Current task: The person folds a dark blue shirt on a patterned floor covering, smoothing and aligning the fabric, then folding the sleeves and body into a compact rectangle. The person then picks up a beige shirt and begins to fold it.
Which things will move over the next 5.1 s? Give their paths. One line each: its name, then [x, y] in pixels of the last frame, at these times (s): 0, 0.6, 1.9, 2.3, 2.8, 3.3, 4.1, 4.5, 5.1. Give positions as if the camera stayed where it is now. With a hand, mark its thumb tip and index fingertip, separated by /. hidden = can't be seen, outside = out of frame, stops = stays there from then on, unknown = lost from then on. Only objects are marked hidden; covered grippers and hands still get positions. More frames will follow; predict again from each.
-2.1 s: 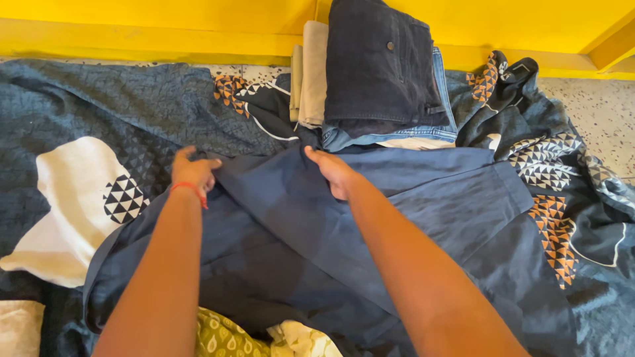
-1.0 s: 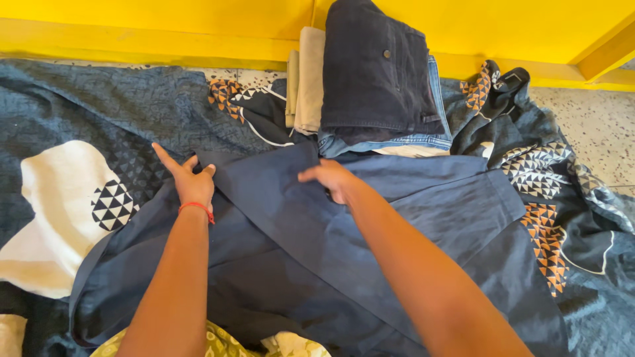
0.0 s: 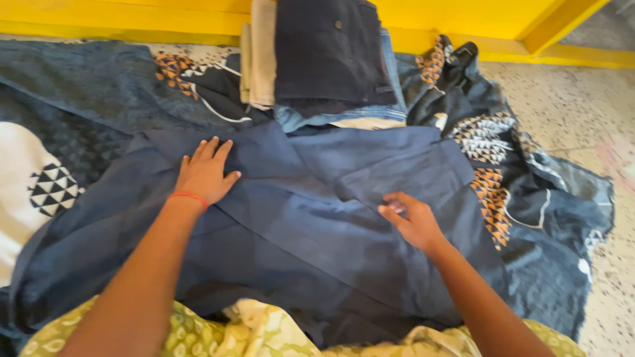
dark blue shirt: [278, 223] [288, 234] [283, 238] [300, 241] [309, 241] [310, 229] [308, 226] [310, 228] [319, 225]
left hand: [239, 175]/[230, 141] [303, 243]/[297, 181] [347, 226]/[339, 184] [366, 217]/[346, 184] [325, 187]/[301, 156] [418, 235]/[410, 204] stops
right hand: [382, 210]/[387, 198] [440, 256]/[438, 239] [436, 260]/[435, 250] [454, 251]/[458, 221] [415, 278]/[416, 221] [418, 271]/[420, 216] [477, 244]/[478, 251] [476, 221]/[474, 218] [453, 268]/[454, 237]

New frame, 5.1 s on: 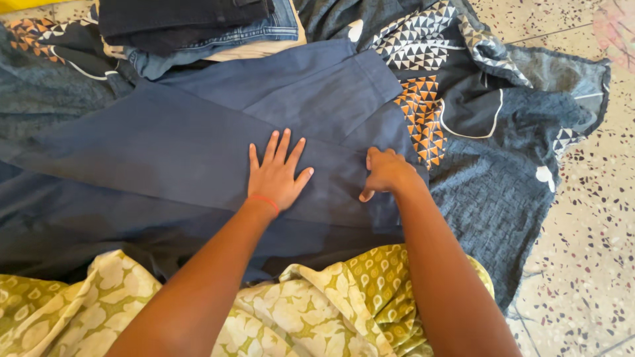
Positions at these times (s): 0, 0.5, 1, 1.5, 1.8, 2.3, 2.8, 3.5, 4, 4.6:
dark blue shirt: [184, 177] [182, 189] [185, 190] [185, 191] [185, 193] [184, 194] [187, 190] [186, 195] [186, 193] [195, 190]
left hand: [312, 172]/[302, 140] [328, 194]/[322, 158] [309, 185]/[316, 159] [311, 187]/[317, 159] [324, 190]/[318, 160] [374, 218]/[367, 176] [328, 189]/[329, 158] [327, 190]/[328, 158] [402, 207]/[395, 168] [280, 184]/[267, 149]
right hand: [364, 204]/[371, 169] [367, 201]/[371, 172] [373, 201]/[381, 208] [395, 189]/[400, 190] [381, 197]/[387, 187] [380, 174]/[380, 173] [353, 197]/[350, 201] [397, 195]/[395, 186] [410, 138]/[411, 133] [337, 169]/[342, 147]

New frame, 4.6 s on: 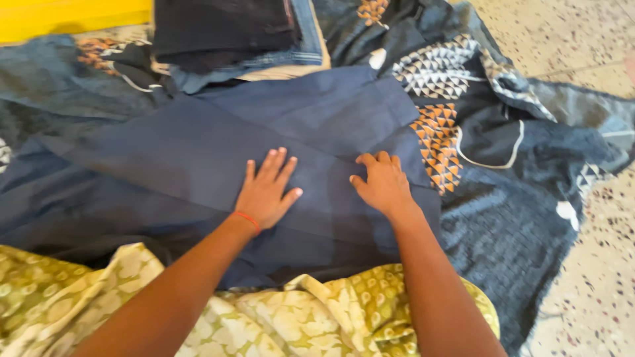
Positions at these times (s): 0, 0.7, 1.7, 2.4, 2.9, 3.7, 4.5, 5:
left hand: [300, 191]/[292, 157] [265, 183]/[253, 151] [204, 145]/[174, 117] [253, 155]/[248, 124] [256, 176]/[244, 145] [249, 178]/[252, 154] [307, 191]/[305, 161] [220, 160]/[210, 131]
right hand: [355, 182]/[361, 162] [308, 205]/[309, 171] [264, 181]/[275, 152] [268, 172]/[287, 148] [269, 172]/[286, 148] [278, 191]/[302, 161] [324, 186]/[343, 163] [320, 185]/[340, 161]

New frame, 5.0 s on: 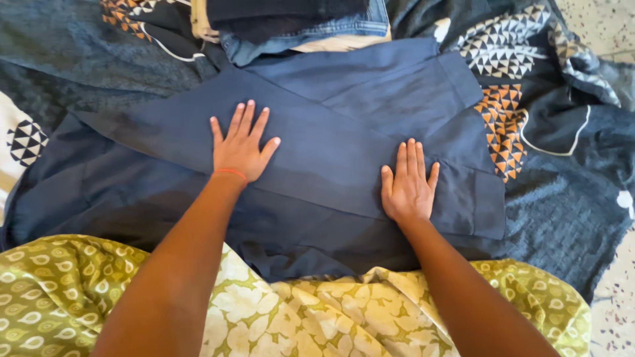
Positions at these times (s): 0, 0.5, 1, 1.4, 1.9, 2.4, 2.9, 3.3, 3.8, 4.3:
dark blue shirt: [266, 167] [266, 167] [266, 167] [266, 167] [266, 167] [266, 167] [266, 167] [276, 169] [277, 175] [263, 173]
left hand: [277, 140]/[265, 108] [262, 137]/[249, 105] [249, 133]/[240, 102] [123, 123]/[96, 100] [221, 146]/[207, 113] [215, 132]/[193, 100] [317, 183]/[303, 142] [360, 191]/[343, 155] [366, 187]/[348, 152] [377, 191]/[358, 150]
right hand: [386, 169]/[405, 144] [288, 153]/[304, 122] [254, 140]/[253, 106] [259, 142]/[256, 110] unknown

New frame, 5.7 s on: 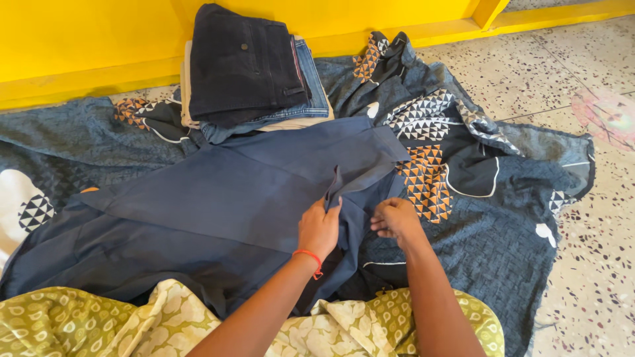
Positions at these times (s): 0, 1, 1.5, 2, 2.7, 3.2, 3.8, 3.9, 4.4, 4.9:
dark blue shirt: [223, 220] [221, 221] [222, 220] [209, 228] [177, 231] [163, 236] [172, 218] [172, 217] [178, 218] [182, 223]
left hand: [338, 198]/[335, 197] [349, 203]/[341, 207] [351, 216]/[347, 207] [360, 240]/[352, 233] [290, 285]/[297, 257] [268, 295]/[245, 243] [242, 274]/[234, 287] [230, 254]/[221, 256] [233, 233]/[217, 197] [244, 190]/[252, 191]
right hand: [378, 211]/[375, 211] [367, 219]/[367, 212] [384, 187]/[376, 188] [389, 160]/[360, 164] [238, 208]/[216, 176] [282, 211]/[284, 204] [276, 278]/[274, 264] [274, 239]/[278, 234] [262, 177]/[284, 170] [281, 174]/[307, 144]

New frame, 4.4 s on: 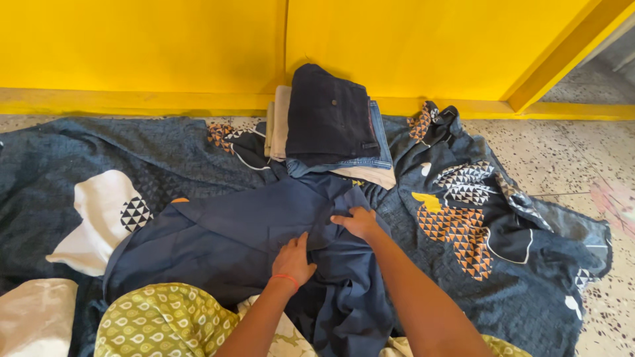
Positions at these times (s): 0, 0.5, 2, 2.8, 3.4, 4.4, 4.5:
left hand: [315, 266]/[303, 231] [325, 229]/[327, 230] [293, 202]/[290, 218] [311, 238]/[301, 235] [311, 227]/[291, 225] [319, 261]/[318, 257] [314, 263]/[315, 257]
right hand: [334, 218]/[348, 214] [351, 218]/[375, 196] [329, 264]/[340, 243] [328, 211]/[330, 204] [350, 223]/[351, 221] [334, 305]/[342, 274] [340, 304]/[353, 275]

